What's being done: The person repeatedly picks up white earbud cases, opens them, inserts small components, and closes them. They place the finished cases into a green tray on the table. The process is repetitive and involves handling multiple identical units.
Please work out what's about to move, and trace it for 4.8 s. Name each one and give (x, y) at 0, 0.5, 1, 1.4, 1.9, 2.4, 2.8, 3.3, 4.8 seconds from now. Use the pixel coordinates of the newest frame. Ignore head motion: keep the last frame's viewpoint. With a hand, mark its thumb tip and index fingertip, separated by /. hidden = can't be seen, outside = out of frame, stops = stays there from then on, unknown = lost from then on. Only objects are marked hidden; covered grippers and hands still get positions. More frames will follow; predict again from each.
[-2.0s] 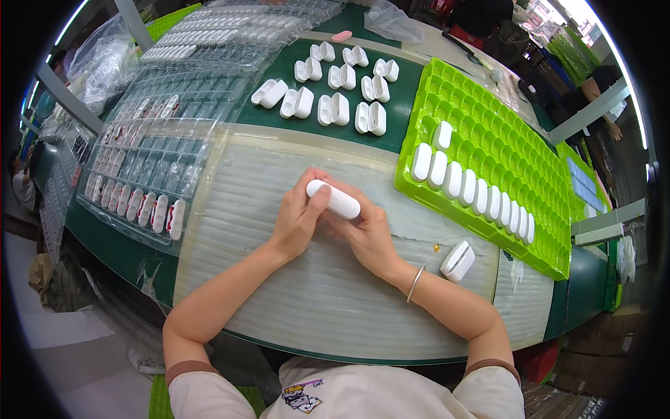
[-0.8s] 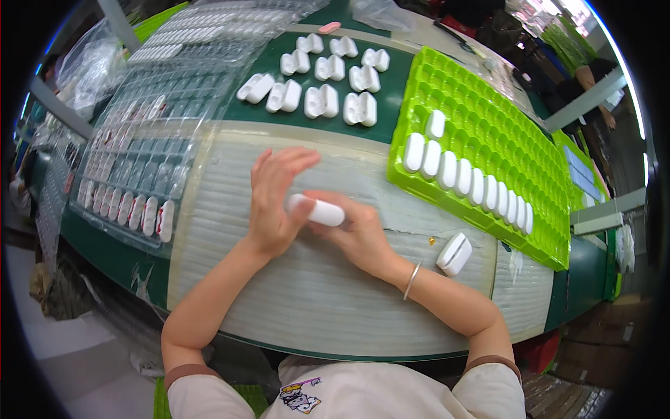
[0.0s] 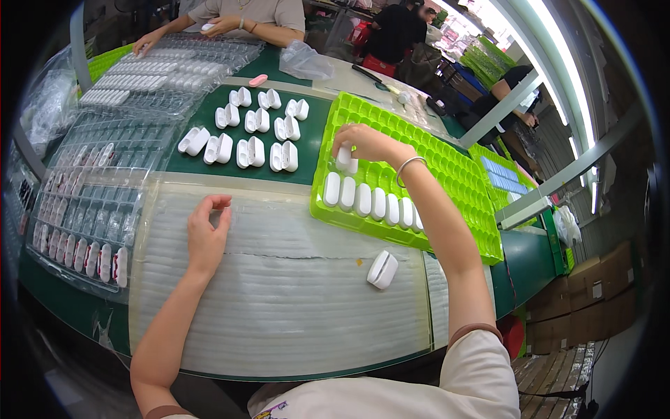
white earbud case: (284, 156) (284, 157) (258, 229) (247, 245) (257, 231) (267, 247) (265, 250) (267, 251) (287, 266)
white earbud case insert: (107, 154) (107, 154) (107, 154) (136, 154) (183, 156) (260, 226) (259, 228) (262, 237) (285, 276)
left hand: (226, 210)/(226, 201) (230, 209)/(229, 201) (224, 198)/(221, 187) (131, 146)/(126, 141) (175, 157)/(177, 153) (246, 237)/(251, 218) (245, 237)/(252, 224) (248, 247)/(259, 228) (263, 290)/(276, 272)
right hand: (353, 154)/(337, 153) (305, 157)/(289, 150) (262, 246)/(271, 240) (251, 263)/(247, 242) (257, 250)/(254, 218) (265, 263)/(265, 225) (264, 265)/(265, 223) (264, 267)/(265, 219) (274, 314)/(260, 218)

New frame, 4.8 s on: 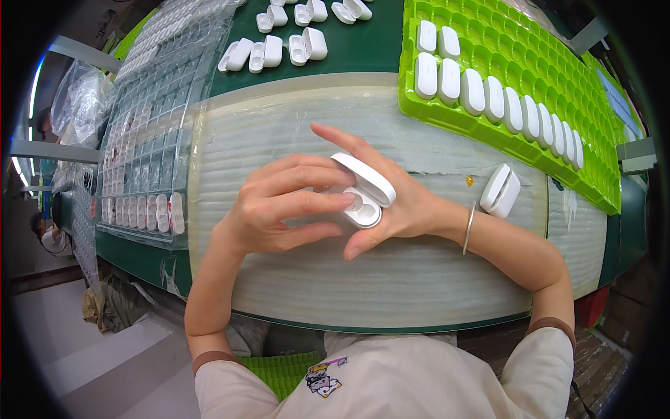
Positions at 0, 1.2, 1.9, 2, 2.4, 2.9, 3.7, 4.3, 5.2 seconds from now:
white earbud case: (362, 192) (352, 178) (357, 190) (355, 189) (337, 134) (341, 169) (340, 163) (336, 203) (324, 196)
white earbud case insert: (358, 206) hidden hidden hidden (307, 148) (338, 163) (331, 170) (325, 216) (329, 208)
left hand: (334, 221)/(346, 200) (364, 195)/(328, 184) (371, 212)/(339, 214) (370, 209)/(340, 211) (328, 169)/(306, 151) (351, 209)/(340, 149) (281, 178)/(261, 153) (242, 158)/(215, 143) (320, 242)/(308, 228)
right hand: (343, 259)/(320, 124) (350, 121)/(362, 147) (357, 124)/(354, 172) (356, 125)/(355, 171) (346, 156)/(347, 113) (350, 187)/(344, 128) (351, 191)/(347, 135) (361, 231)/(341, 184) (348, 223)/(320, 171)

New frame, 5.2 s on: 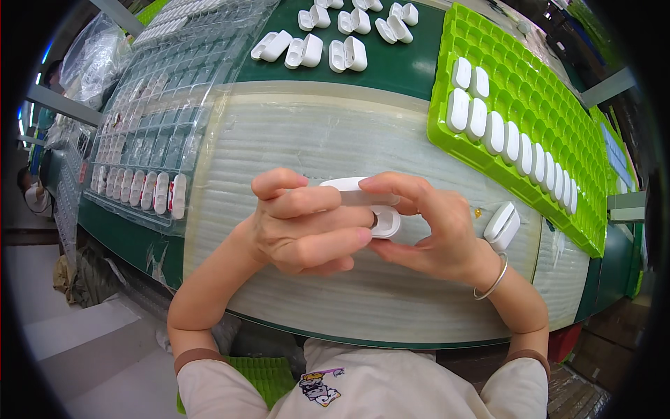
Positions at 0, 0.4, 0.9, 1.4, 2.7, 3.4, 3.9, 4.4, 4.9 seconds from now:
white earbud case: (362, 207) (364, 203) (368, 196) (364, 190) (377, 179) (378, 200) (378, 196) (448, 146) (497, 93)
white earbud case insert: (377, 221) (366, 215) (368, 210) (364, 185) (380, 185) (388, 215) (376, 205) hidden hidden
left hand: (352, 252)/(345, 236) (281, 141)/(249, 144) (305, 217)/(290, 160) (344, 160)/(362, 152) (321, 174)/(354, 144) (333, 238)/(339, 252) (329, 220)/(312, 136) (330, 169)/(321, 133) (323, 147)/(320, 119)
right hand: (373, 237)/(366, 183) (375, 232)/(379, 184) (374, 230)/(386, 162) (374, 205)/(379, 138) (384, 207)/(392, 159) (381, 230)/(395, 173) (381, 221)/(400, 159) (449, 152)/(446, 131) (505, 96)/(489, 79)

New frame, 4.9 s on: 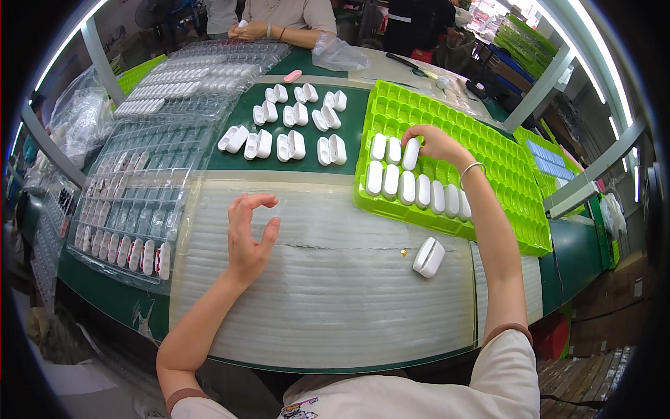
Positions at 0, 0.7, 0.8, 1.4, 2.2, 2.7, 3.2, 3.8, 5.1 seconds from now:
white earbud case: (331, 150) (325, 152) (319, 163) (330, 245) (329, 256) (326, 262) (328, 271) (329, 264) (330, 246)
white earbud case insert: hidden hidden hidden hidden (104, 161) (291, 295) (291, 295) (291, 295) (295, 252)
left hand: (275, 220)/(271, 200) (182, 161)/(181, 158) (147, 158)/(147, 158) (122, 182)/(119, 179) (95, 155)/(106, 153) (285, 227)/(290, 230) (311, 270)/(323, 257) (297, 274)/(287, 268) (293, 254)/(297, 241)
right hand: (420, 153)/(404, 143) (345, 164)/(343, 152) (335, 180)/(337, 169) (333, 270)/(353, 242) (339, 291)/(349, 260) (331, 281)/(336, 263) (333, 283)/(328, 265) (337, 279)/(338, 263) (331, 266)/(334, 227)

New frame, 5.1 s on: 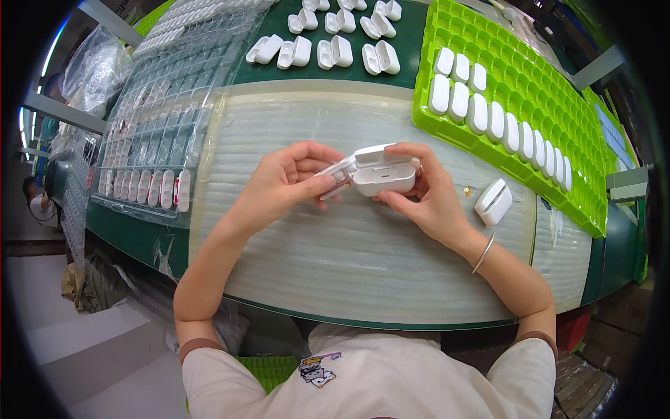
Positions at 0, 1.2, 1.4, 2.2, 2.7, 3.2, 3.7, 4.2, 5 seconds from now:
white earbud case: (383, 171) (382, 226) (378, 224) (383, 227) (377, 188) (397, 174) (382, 187) (385, 196) (385, 197)
white earbud case insert: (337, 176) (372, 238) (369, 238) (383, 240) (384, 185) hidden hidden hidden hidden
left hand: (335, 178)/(342, 162) (350, 242)/(363, 234) (347, 240)/(361, 232) (358, 239)/(368, 227) (355, 210)/(366, 184) (396, 197)/(369, 179) (383, 208)/(356, 199) (390, 222)/(361, 217) (395, 227)/(365, 222)
right hand: (382, 196)/(389, 147) (366, 281)/(351, 170) (362, 281)/(351, 168) (373, 294)/(353, 174) (384, 249)/(377, 137) (428, 113)/(403, 155) (402, 138)/(385, 170) (405, 135)/(386, 183) (394, 151)/(388, 185)

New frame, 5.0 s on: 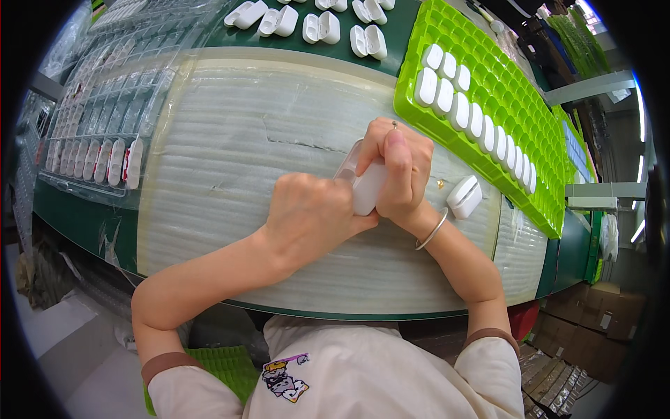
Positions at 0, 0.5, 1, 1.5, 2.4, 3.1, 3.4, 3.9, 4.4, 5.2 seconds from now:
white earbud case: (365, 182) (381, 152) (395, 218) (395, 194) (410, 169) (394, 166) (374, 179) (425, 146) (471, 92) hidden
white earbud case insert: hidden (381, 162) (395, 234) (398, 208) (408, 180) (394, 176) (376, 177) hidden hidden hidden
left hand: (368, 215)/(338, 208) (353, 165)/(331, 157) (359, 210)/(330, 201) (351, 210)/(346, 224) (330, 224)/(326, 230) (368, 218)/(355, 119) (357, 170)/(348, 114) (317, 122)/(331, 113) (319, 127)/(329, 118) (340, 138)/(344, 128)
right hand: (390, 135)/(373, 170) (368, 189)/(400, 119) (380, 249)/(412, 191) (391, 224)/(415, 173) (398, 196)/(435, 153) (388, 201)/(417, 117) (373, 205)/(385, 123) (426, 166)/(427, 138) (483, 94)/(472, 81) (391, 61)/(379, 45)

